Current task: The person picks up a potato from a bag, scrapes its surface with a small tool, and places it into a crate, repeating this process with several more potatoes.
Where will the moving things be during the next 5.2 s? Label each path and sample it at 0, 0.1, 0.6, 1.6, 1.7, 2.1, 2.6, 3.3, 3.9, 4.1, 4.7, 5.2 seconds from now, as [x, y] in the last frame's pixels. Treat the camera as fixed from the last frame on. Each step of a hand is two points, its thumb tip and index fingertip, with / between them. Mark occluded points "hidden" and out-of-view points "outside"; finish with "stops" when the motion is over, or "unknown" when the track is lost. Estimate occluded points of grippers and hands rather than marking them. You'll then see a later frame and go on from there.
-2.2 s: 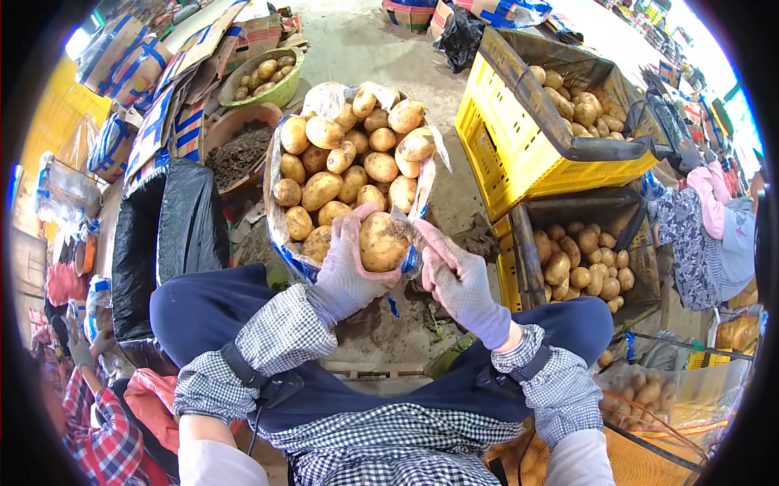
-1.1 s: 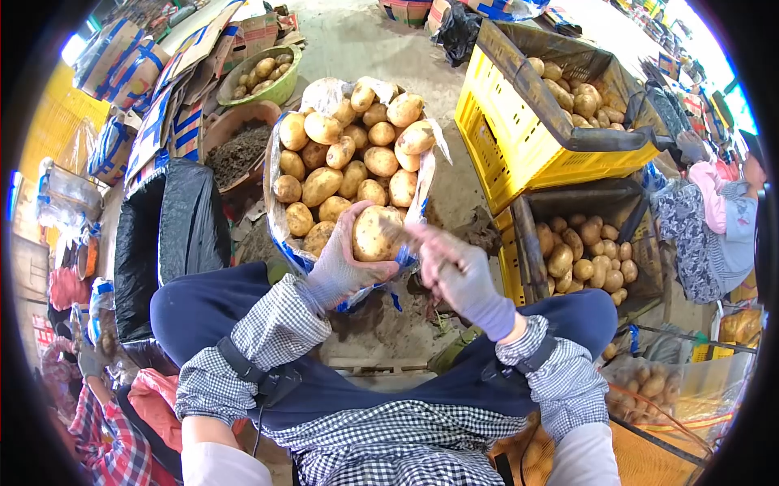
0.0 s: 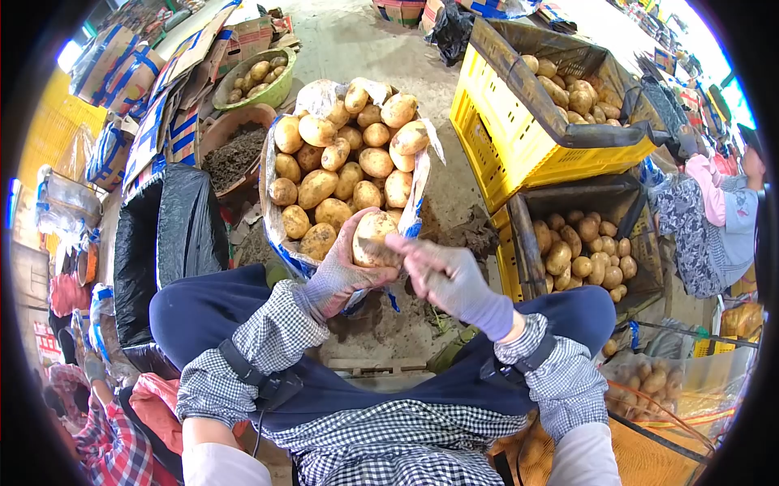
small scraping knife: [380, 248] [382, 246] [395, 228] [361, 265] [355, 271] [369, 256] hidden hidden hidden hidden hidden [399, 198]
large mud-speckled potato: [375, 239] [372, 239] [372, 239] [363, 233] [362, 234] [359, 236] [357, 241] [101, 418] [182, 419] [182, 418] hidden hidden
left hand: [397, 280]/[377, 210] [395, 280]/[376, 207] [384, 270]/[373, 206] [333, 208]/[380, 214] [332, 207]/[379, 214] [328, 204]/[379, 211] [323, 203]/[379, 207] [92, 426]/[88, 404] [186, 428]/[162, 430] [207, 464]/[193, 476] [200, 476]/[199, 469] [169, 477]/[175, 483]
right hand: [413, 263]/[395, 241] [418, 259]/[399, 236] [434, 234]/[414, 214] [392, 281]/[377, 251] [391, 284]/[377, 253] [405, 267]/[389, 235] [437, 234]/[422, 214] [411, 237]/[401, 224] [422, 235]/[412, 224] [420, 236]/[408, 226] [396, 238]/[387, 222] [402, 229]/[394, 217]

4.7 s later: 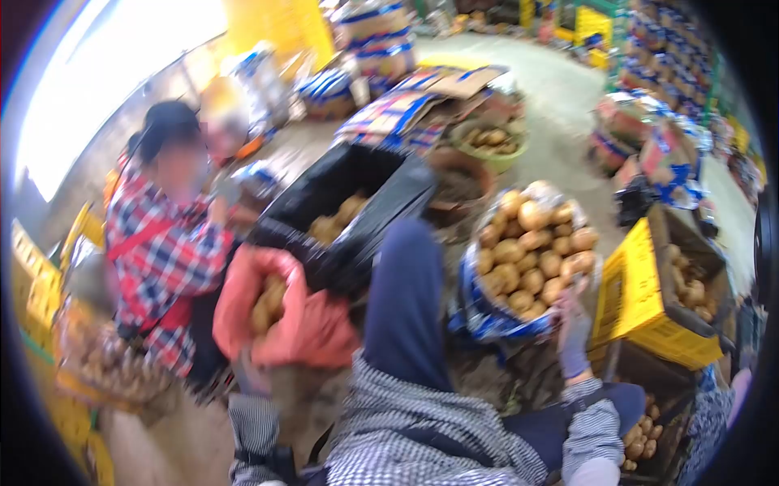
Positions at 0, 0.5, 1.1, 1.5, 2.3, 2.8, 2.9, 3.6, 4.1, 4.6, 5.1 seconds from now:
small scraping knife: hidden [576, 283] [607, 294] [611, 307] [608, 302] [610, 301] [610, 301] [612, 300] [604, 290] stops
long oval potato: [509, 250] [509, 250] [512, 251] [525, 264] [544, 317] [529, 335] [539, 346] [679, 284] stops
smooth oval potato: [533, 215] [533, 215] [533, 215] [533, 215] [533, 215] [533, 215] [533, 215] [548, 252] [576, 297] [575, 297] [567, 298]
left hand: [247, 344]/[251, 340] [224, 317]/[217, 326] [519, 257]/[515, 234] [548, 273]/[549, 249] [558, 313]/[569, 279] [559, 324]/[570, 294] [561, 316]/[570, 287] [546, 249]/[553, 242] [559, 305]/[572, 283] [566, 295]/[573, 287] [561, 271]/[573, 298]
right hand: [565, 302]/[564, 292] [569, 301]/[566, 293] [600, 309]/[596, 301] [601, 322]/[598, 314] [571, 326]/[590, 310] [575, 318]/[572, 314] [588, 315]/[577, 316] [615, 304]/[606, 302] [571, 324]/[592, 295] [573, 319]/[592, 295] [580, 317]/[594, 294]

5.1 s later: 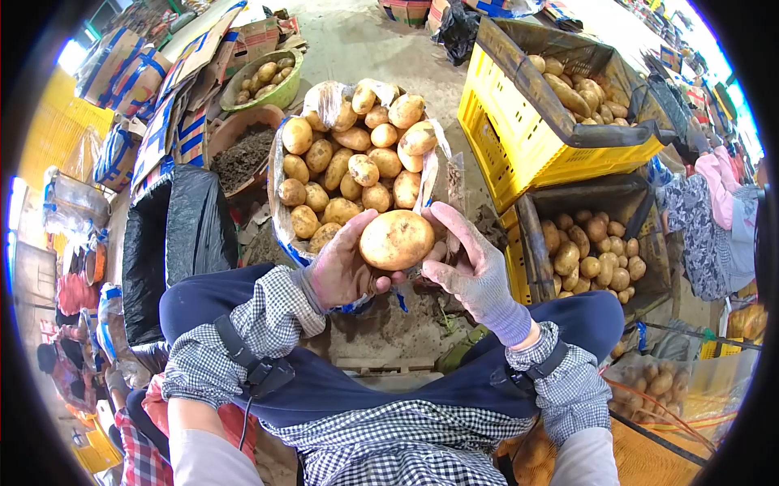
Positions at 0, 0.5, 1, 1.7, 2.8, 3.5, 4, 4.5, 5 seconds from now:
small scraping knife: [455, 188] hidden hidden hidden hidden [89, 364] [182, 426] [93, 209] [380, 220]
smooth oval potato: [397, 239] [467, 239] [578, 236] [606, 259] [470, 232] [105, 402] [198, 438] hidden hidden
round golden potato: [297, 135] [297, 135] [312, 107] [377, 217] [373, 276] hidden hidden [317, 284] [389, 264]
left hand: [364, 208]/[410, 229] [373, 192]/[382, 200] [308, 147]/[293, 135] [382, 190]/[387, 200] [330, 265]/[366, 258] [279, 300]/[301, 282] [271, 309]/[291, 290] [266, 304]/[284, 275] [383, 305]/[339, 227]
right hand: [428, 271]/[435, 211] [502, 225]/[476, 228] [604, 241]/[587, 229] [625, 261]/[604, 252] [520, 225]/[473, 209] [116, 407]/[106, 365] [203, 434]/[194, 424] [117, 267]/[130, 231] [384, 286]/[383, 245]

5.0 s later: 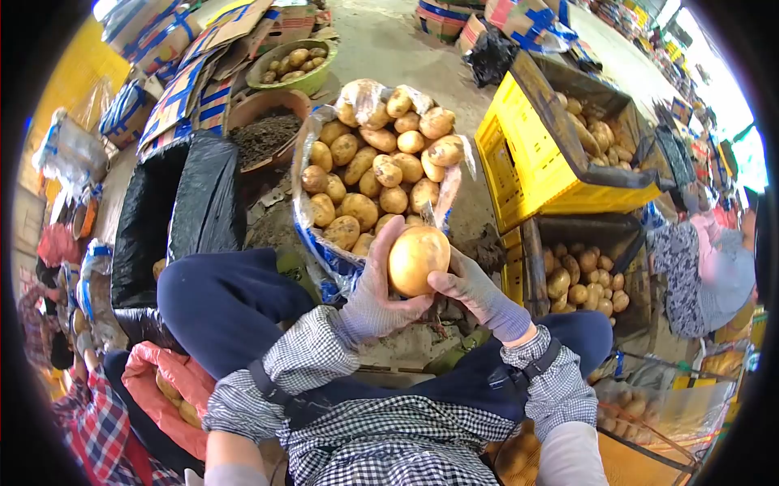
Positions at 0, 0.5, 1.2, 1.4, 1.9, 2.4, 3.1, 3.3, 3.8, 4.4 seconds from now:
small scraping knife: [428, 216] [514, 203] [520, 212] [482, 221] [510, 204] [534, 188] [445, 226] [426, 252] [434, 244] [439, 245]
round golden potato: [419, 260] [451, 254] [471, 262] [471, 268] [593, 191] [590, 147] stops
dirt-patched potato: [387, 170] [387, 170] [387, 170] [387, 170] [386, 169] [403, 175] [423, 234] [420, 232] [415, 248] [420, 237]
left hand: [422, 293]/[389, 216] [442, 273]/[449, 218] [462, 293]/[472, 227] [467, 292]/[469, 246] [399, 179]/[368, 167] [399, 152]/[409, 161] [405, 216]/[435, 215] [400, 212]/[432, 213] [397, 224]/[427, 226] [406, 221]/[432, 218]
right hand: [433, 274]/[420, 241] [442, 286]/[484, 215] [475, 298]/[495, 229] [475, 299]/[479, 245] [618, 181]/[599, 173] [540, 209]/[542, 187] [456, 269]/[453, 234] [453, 270]/[447, 243] [451, 264]/[439, 242] [457, 266]/[452, 238]

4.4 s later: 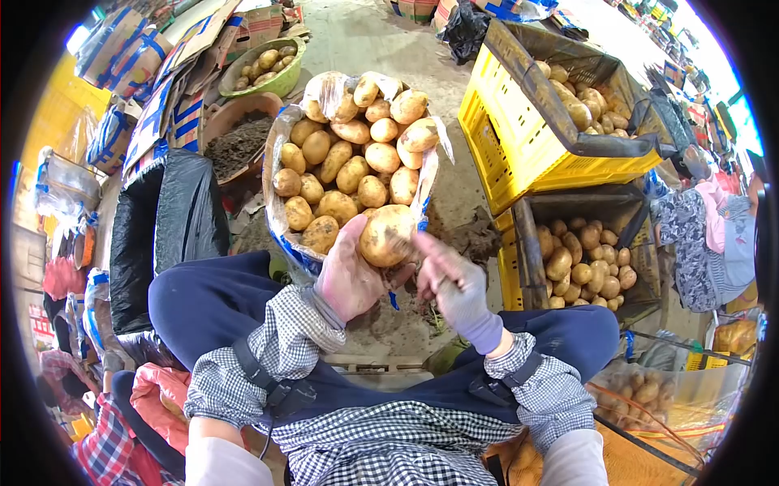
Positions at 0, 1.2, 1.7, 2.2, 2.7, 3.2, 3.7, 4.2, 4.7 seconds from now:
small scraping knife: [404, 245] [432, 212] [426, 218] [405, 237] [389, 257] [421, 221] [398, 238] [390, 249] [461, 195]
dirt-patched potato: [388, 236] [404, 236] [397, 238] [395, 238] [398, 236] [395, 236] [390, 242] [394, 244] [393, 232]
left hand: [365, 223]/[396, 216] [398, 254]/[392, 204] [414, 265]/[389, 207] [411, 267]/[385, 211] [407, 264]/[386, 204] [412, 264]/[377, 196] [408, 267]/[376, 204] [406, 268]/[379, 202] [397, 244]/[386, 206]
right hand: [427, 267]/[417, 237] [450, 231]/[444, 205] [444, 243]/[440, 216] [427, 259]/[417, 234] [421, 275]/[412, 245] [440, 246]/[432, 216] [419, 268]/[411, 236] [414, 273]/[404, 247] [473, 222]/[458, 208]

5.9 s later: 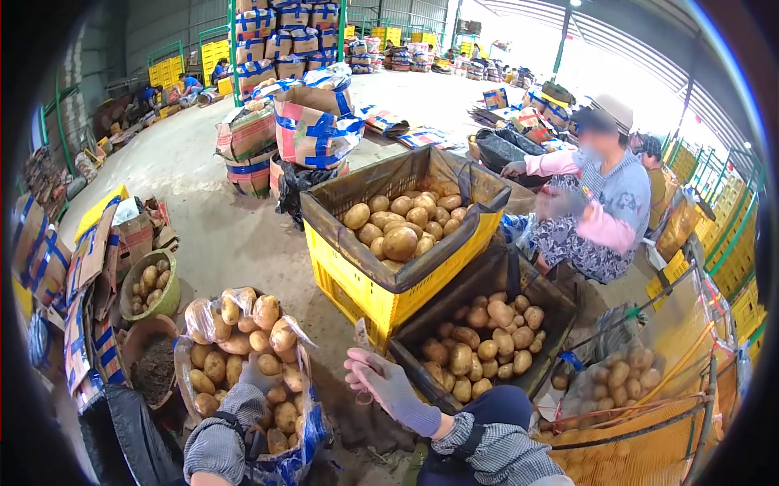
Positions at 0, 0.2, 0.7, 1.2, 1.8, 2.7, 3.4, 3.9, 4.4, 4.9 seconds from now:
small scraping knife: [363, 337] [337, 359] [311, 392] [284, 425] [293, 426] [291, 422] [278, 436] [294, 410] [311, 384] [328, 356]
plump yellow potato: [270, 363] [273, 386] [282, 445] [277, 441] [284, 443] [283, 443] [274, 435] [267, 431] [340, 262] [314, 247]
left hand: [282, 380]/[260, 356] [279, 388]/[266, 373] [259, 442]/[276, 425] [301, 456]/[257, 423] [306, 457]/[266, 421] [289, 459]/[279, 439] [246, 429]/[280, 433] [245, 428]/[274, 426] [245, 408]/[234, 391] [249, 420]/[249, 405]
right hand: [358, 365]/[351, 354] [330, 405]/[329, 374] [306, 438]/[298, 419] [308, 438]/[294, 416] [315, 434]/[301, 418] [310, 431]/[296, 418] [306, 447]/[287, 433] [311, 429]/[299, 413] [376, 257]/[339, 264] [340, 363]/[329, 356]

